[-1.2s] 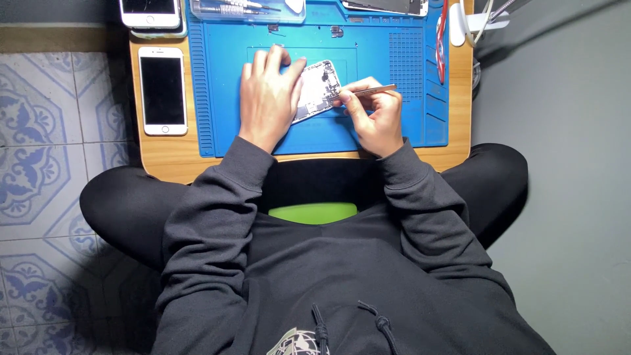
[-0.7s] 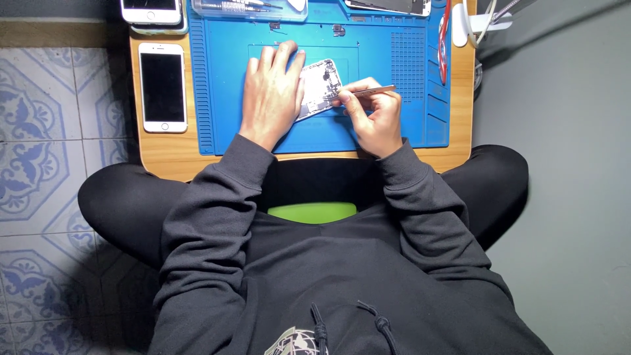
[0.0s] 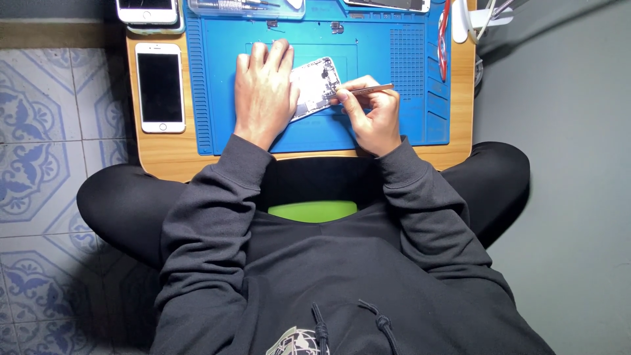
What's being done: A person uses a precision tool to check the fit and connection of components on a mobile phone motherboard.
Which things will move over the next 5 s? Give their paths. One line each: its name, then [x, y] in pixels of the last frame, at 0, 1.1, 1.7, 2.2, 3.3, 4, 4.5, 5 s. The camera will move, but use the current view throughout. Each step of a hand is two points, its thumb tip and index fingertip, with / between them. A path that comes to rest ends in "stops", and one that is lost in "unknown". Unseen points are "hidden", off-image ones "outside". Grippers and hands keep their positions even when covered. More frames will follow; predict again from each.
metal tweezers: [364, 91] [362, 90] [361, 90] [358, 91] [345, 101] stops
left hand: [294, 76]/[288, 46] [294, 78]/[278, 47] [296, 76]/[274, 55] [292, 77]/[282, 56] [297, 108]/[299, 98] stops
right hand: [342, 90]/[338, 91] [340, 89]/[337, 90] [339, 89]/[336, 91] [339, 89]/[335, 92] [324, 103]/[326, 103] stops

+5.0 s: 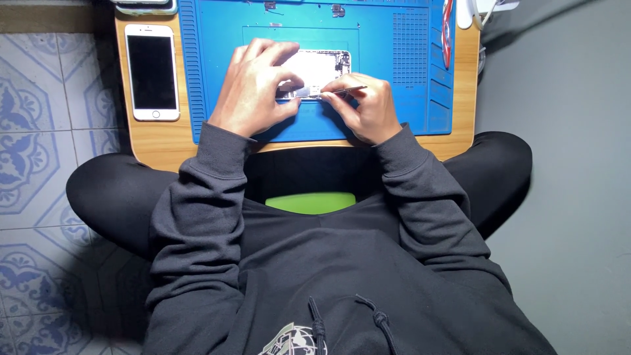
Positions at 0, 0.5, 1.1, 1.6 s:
metal tweezers: [344, 90] [399, 56] [429, 29] [420, 33]
right hand: [323, 93]/[325, 90] [384, 48]/[381, 46] [429, 26]/[429, 14] [419, 38]/[422, 20]

